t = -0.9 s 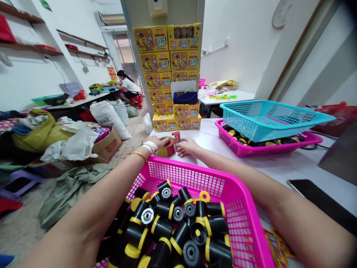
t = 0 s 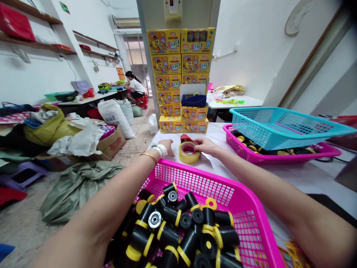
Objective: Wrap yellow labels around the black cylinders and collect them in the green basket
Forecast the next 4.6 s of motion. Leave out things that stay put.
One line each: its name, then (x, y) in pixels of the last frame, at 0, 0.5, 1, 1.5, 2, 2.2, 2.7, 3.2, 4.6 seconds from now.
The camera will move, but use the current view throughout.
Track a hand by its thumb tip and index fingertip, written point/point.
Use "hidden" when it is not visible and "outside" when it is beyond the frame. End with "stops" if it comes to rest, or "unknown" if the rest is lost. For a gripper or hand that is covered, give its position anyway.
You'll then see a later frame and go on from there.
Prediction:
red tape dispenser with yellowish tape roll: (189, 150) (195, 154) (194, 155) (192, 157) (190, 156) (191, 156) (184, 155) (186, 154) (180, 150)
left hand: (172, 156)/(172, 143) (177, 157)/(175, 155) (176, 159)/(172, 159) unknown
right hand: (193, 151)/(189, 146) (196, 150)/(190, 148) (192, 146)/(190, 148) (189, 149)/(186, 151) (189, 148)/(185, 150) (189, 148)/(186, 152) (183, 169)/(180, 149) (186, 167)/(186, 147) (180, 160)/(180, 145)

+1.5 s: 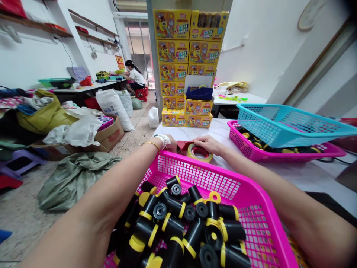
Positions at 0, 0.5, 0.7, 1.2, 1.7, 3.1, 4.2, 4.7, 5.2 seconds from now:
red tape dispenser with yellowish tape roll: (195, 151) (194, 150) (194, 149) (188, 148) (190, 147) (184, 143) (193, 147) (195, 145) (200, 148)
right hand: (193, 143)/(190, 145) (193, 142)/(188, 144) (193, 141)/(190, 145) (187, 162)/(183, 142) (190, 160)/(190, 141) (184, 153)/(184, 138) (194, 152)/(194, 137) (194, 146)/(194, 136) (201, 150)/(199, 137)

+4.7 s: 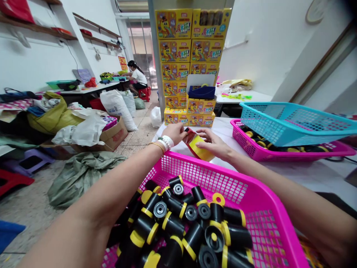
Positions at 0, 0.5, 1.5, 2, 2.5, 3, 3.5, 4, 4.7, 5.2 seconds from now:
red tape dispenser with yellowish tape roll: (197, 144) (202, 147) (204, 149) (211, 151) (211, 153) (209, 151) (235, 151) hidden hidden hidden
left hand: (186, 134)/(183, 135) (189, 133)/(185, 135) (193, 140)/(185, 144) (192, 131)/(187, 145) (191, 134)/(184, 140) (191, 133)/(184, 145) (211, 131)/(204, 140) unknown
right hand: (197, 145)/(197, 135) (203, 149)/(201, 136) (202, 151)/(195, 148) (213, 155)/(203, 146) (213, 158)/(203, 150) (212, 156)/(202, 145) (237, 158)/(224, 145) outside unknown

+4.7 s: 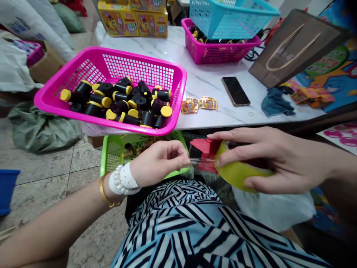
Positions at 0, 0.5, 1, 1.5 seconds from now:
red tape dispenser with yellowish tape roll: (230, 164) (224, 164) (221, 167) (217, 181)
left hand: (199, 162)/(186, 163) (189, 165)/(187, 164) (190, 165)/(185, 168) (180, 174)/(172, 179)
right hand: (241, 181)/(217, 167) (230, 179)/(212, 164) (227, 180)/(209, 167) (230, 194)/(209, 182)

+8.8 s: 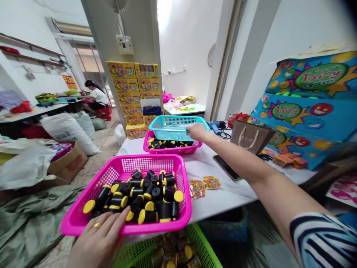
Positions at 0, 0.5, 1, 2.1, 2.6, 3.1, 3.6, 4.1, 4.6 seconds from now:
pink basket of black cylinders: (134, 194) (146, 179) (150, 157) (156, 164) (155, 164) (153, 157) (155, 159) stops
light blue basket: (178, 127) (211, 126) (208, 131) stops
pink basket of black cylinders: (172, 145) (172, 145) (159, 136) hidden hidden hidden hidden hidden hidden
green basket of labeled cylinders: (170, 252) (170, 252) (170, 252) (170, 252) (170, 252) (170, 252) outside outside outside
left hand: (120, 226)/(130, 210) (136, 215)/(144, 207) (150, 182)/(151, 182) (160, 193)/(160, 192) (158, 189)/(159, 192) (161, 186)/(159, 185) (162, 256)/outside outside outside
right hand: (188, 133)/(186, 128) (199, 131)/(200, 128) (180, 139)/(181, 139) (210, 186)/(210, 173) unknown

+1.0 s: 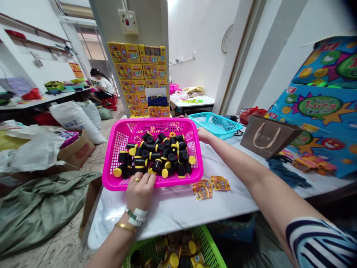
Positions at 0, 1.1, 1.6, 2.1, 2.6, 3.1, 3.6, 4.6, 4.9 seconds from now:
pink basket of black cylinders: (153, 153) (160, 161) (158, 160) (157, 152) (159, 156) stops
green basket of labeled cylinders: (174, 252) (174, 252) (174, 252) (174, 252) outside outside outside outside outside
left hand: (152, 179)/(154, 180) (163, 193)/(163, 191) (161, 188)/(162, 191) (164, 184)/(162, 183) (163, 263)/outside outside outside outside (185, 249)/(183, 236)
right hand: (187, 134)/(187, 133) (219, 189)/(219, 174) unknown

